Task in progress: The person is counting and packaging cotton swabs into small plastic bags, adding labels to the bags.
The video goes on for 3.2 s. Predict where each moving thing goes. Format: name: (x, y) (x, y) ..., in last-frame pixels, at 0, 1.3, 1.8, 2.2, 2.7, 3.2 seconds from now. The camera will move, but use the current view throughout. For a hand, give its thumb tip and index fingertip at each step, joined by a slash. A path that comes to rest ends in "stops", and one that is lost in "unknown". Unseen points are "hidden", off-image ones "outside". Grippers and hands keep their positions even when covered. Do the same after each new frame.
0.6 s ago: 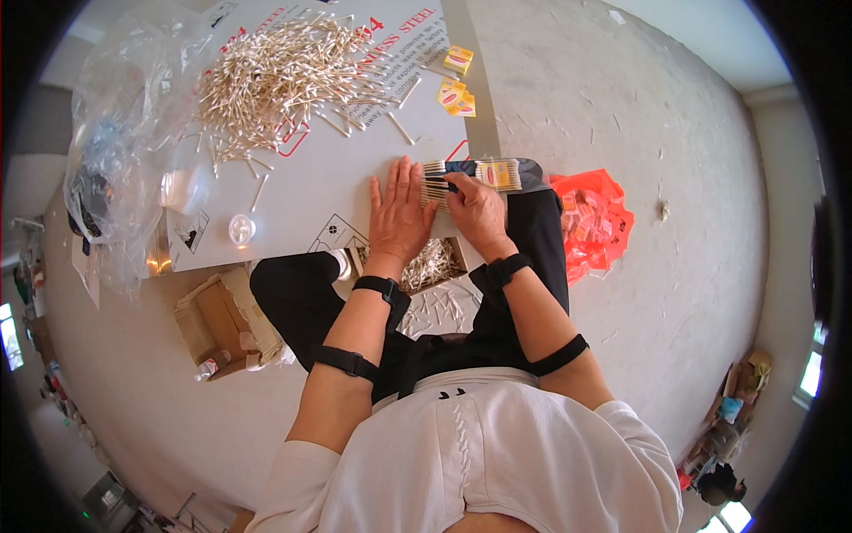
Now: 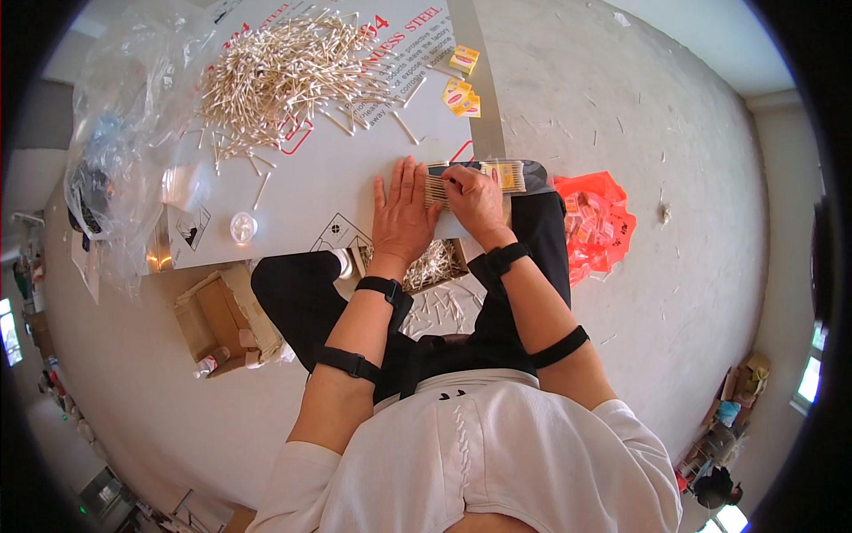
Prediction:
left hand: (435, 204)/(420, 164) (441, 211)/(418, 170) (436, 207)/(416, 170) (405, 186)/(385, 148) (440, 223)/(420, 174) (428, 171)/(415, 142)
right hand: (447, 184)/(445, 177) (449, 203)/(450, 175) (440, 202)/(444, 173) (437, 204)/(442, 175) (464, 186)/(462, 168) (477, 166)/(466, 147)

